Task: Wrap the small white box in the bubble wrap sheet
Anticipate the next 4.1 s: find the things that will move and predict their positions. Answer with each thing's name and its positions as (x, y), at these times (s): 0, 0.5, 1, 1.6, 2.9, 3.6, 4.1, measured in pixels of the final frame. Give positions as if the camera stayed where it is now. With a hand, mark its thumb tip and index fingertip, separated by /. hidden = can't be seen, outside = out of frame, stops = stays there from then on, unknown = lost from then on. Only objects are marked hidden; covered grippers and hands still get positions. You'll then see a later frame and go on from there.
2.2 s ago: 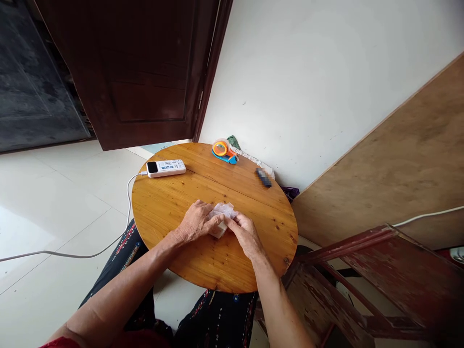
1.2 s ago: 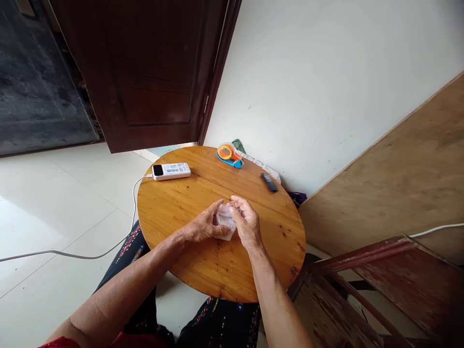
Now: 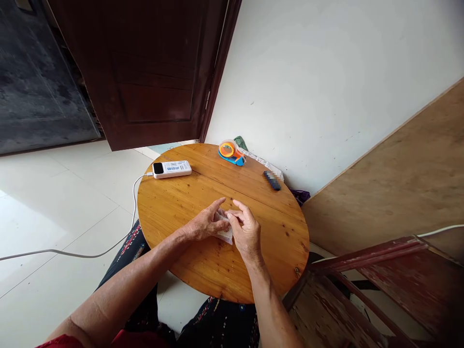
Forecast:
left hand: (231, 223)/(226, 199) (224, 225)/(224, 200) (228, 223)/(226, 201) (221, 221)/(227, 219) (218, 224)/(226, 222) (218, 226)/(228, 223) (214, 219)/(223, 213)
right hand: (230, 212)/(232, 200) (231, 213)/(229, 203) (232, 220)/(227, 206) (226, 241)/(225, 221) (228, 232)/(234, 209) (222, 229)/(231, 212) (229, 230)/(236, 211)

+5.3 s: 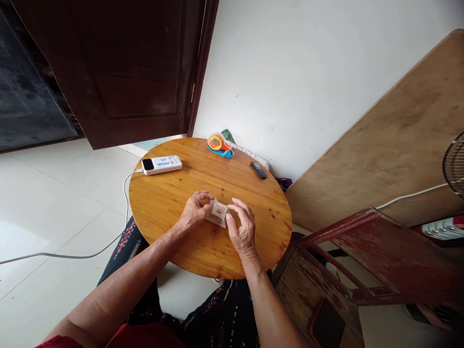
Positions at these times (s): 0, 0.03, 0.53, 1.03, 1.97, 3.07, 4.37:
bubble wrap sheet: (218, 213) (217, 213) (218, 211) (218, 212) (222, 206) (217, 213) (220, 204)
right hand: (230, 213)/(228, 207) (231, 213)/(228, 207) (226, 215)/(226, 207) (225, 214)/(223, 206) (234, 181)/(232, 186) (237, 186)/(241, 186) (229, 191)/(226, 188)

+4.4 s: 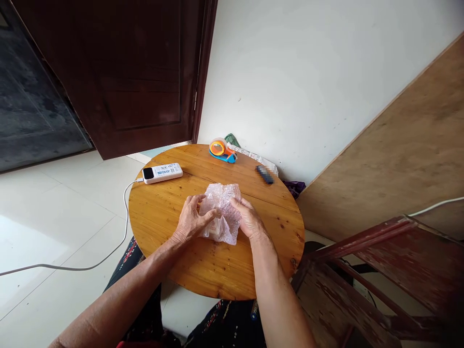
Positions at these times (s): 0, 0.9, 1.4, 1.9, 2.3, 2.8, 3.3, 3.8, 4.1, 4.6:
bubble wrap sheet: (220, 213) (215, 215) (208, 228) (212, 224) (215, 225) (199, 219) (198, 219) (203, 215) stops
small white box with red logo: hidden (214, 222) (214, 222) (214, 222) (214, 222) (212, 218) (213, 218) (260, 214) (265, 227) (265, 227)
left hand: (214, 209)/(206, 198) (202, 180)/(199, 185) (196, 193)/(197, 178) (202, 193)/(208, 182) (222, 200)/(229, 199) (219, 192)/(226, 193) (217, 190)/(227, 192) (221, 200)/(230, 204) (225, 224)/(227, 194) (222, 234)/(232, 211)
right hand: (229, 199)/(226, 196) (239, 193)/(236, 200) (239, 200)/(240, 195) (242, 201)/(246, 193) (249, 198)/(248, 190) (213, 225)/(212, 209) (212, 220)/(213, 209) (258, 216)/(266, 206) (264, 227)/(269, 215) (213, 219)/(202, 219)

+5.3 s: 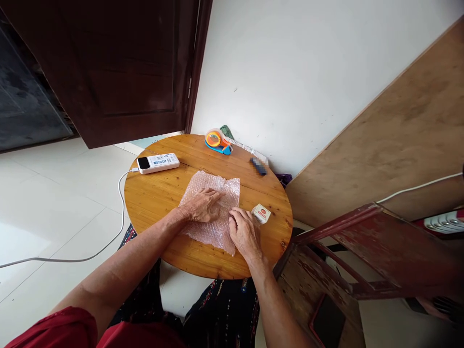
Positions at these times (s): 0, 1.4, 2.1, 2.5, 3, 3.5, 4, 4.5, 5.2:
bubble wrap sheet: (212, 211) (208, 209) (208, 209) (208, 209) (208, 209) (208, 209) (212, 201) (216, 196) (217, 196)
small white box with red logo: (262, 214) (258, 214) (228, 199) (220, 203) (214, 207) (213, 207) (213, 208) stops
left hand: (215, 215)/(227, 194) (233, 239)/(233, 221) (230, 233)/(230, 220) (207, 228)/(207, 201) (208, 229)/(209, 200) (189, 241)/(200, 227) (195, 222)/(199, 225) (211, 210)/(208, 200) (212, 203)/(209, 208)
right hand: (232, 217)/(227, 213) (256, 217)/(267, 205) (227, 199)/(232, 195) (217, 208)/(222, 197) (216, 215)/(216, 199) (217, 215)/(217, 195) (229, 217)/(227, 201) (226, 207)/(226, 211) (224, 207)/(224, 210)

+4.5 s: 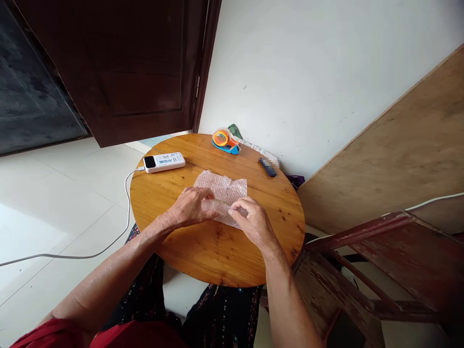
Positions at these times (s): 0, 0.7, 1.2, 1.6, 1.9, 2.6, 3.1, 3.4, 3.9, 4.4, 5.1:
bubble wrap sheet: (221, 197) (223, 198) (223, 201) (216, 194) (215, 196) (211, 195) (219, 190) (226, 200) (231, 204) (230, 204) (221, 195)
left hand: (216, 212)/(213, 202) (218, 205)/(214, 209) (218, 205)/(217, 202) (217, 205)/(218, 202) (205, 200)/(207, 196) (197, 204)/(195, 204) (219, 214)/(222, 214) (215, 212)/(219, 219) (218, 212)/(225, 208) (221, 213)/(223, 216) (224, 215)/(230, 196)
right hand: (232, 209)/(232, 214) (230, 209)/(230, 213) (238, 206)/(237, 205) (221, 217)/(216, 211) (220, 220)/(215, 209) (218, 213)/(215, 210) (219, 214)/(220, 197) (227, 220)/(229, 205) (240, 212)/(239, 213) (237, 213)/(241, 215) (229, 208)/(231, 193)

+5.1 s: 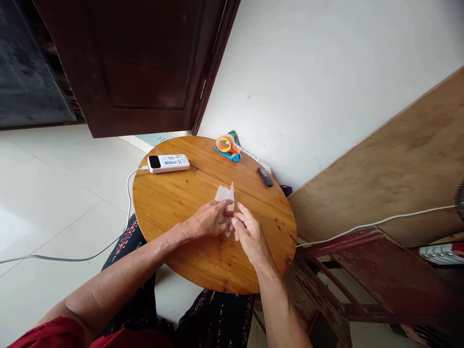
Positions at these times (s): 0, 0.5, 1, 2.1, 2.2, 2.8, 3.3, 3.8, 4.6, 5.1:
bubble wrap sheet: (226, 203) (226, 202) (226, 207) (227, 210) (227, 219) (224, 222) (227, 213) (227, 213) (221, 216) (221, 216)
left hand: (226, 222)/(233, 203) (224, 219)/(227, 211) (221, 222)/(227, 207) (222, 219)/(218, 197) (225, 220)/(223, 199) (221, 224)/(223, 217) (225, 222)/(229, 202) (227, 220)/(222, 190) (222, 210)/(220, 192) (220, 219)/(224, 211)
right hand: (233, 216)/(234, 201) (232, 219)/(227, 196) (231, 209)/(233, 205) (231, 214)/(229, 214) (231, 217)/(228, 217) (226, 225)/(224, 218) (229, 210)/(228, 216) (227, 203)/(225, 203) stops

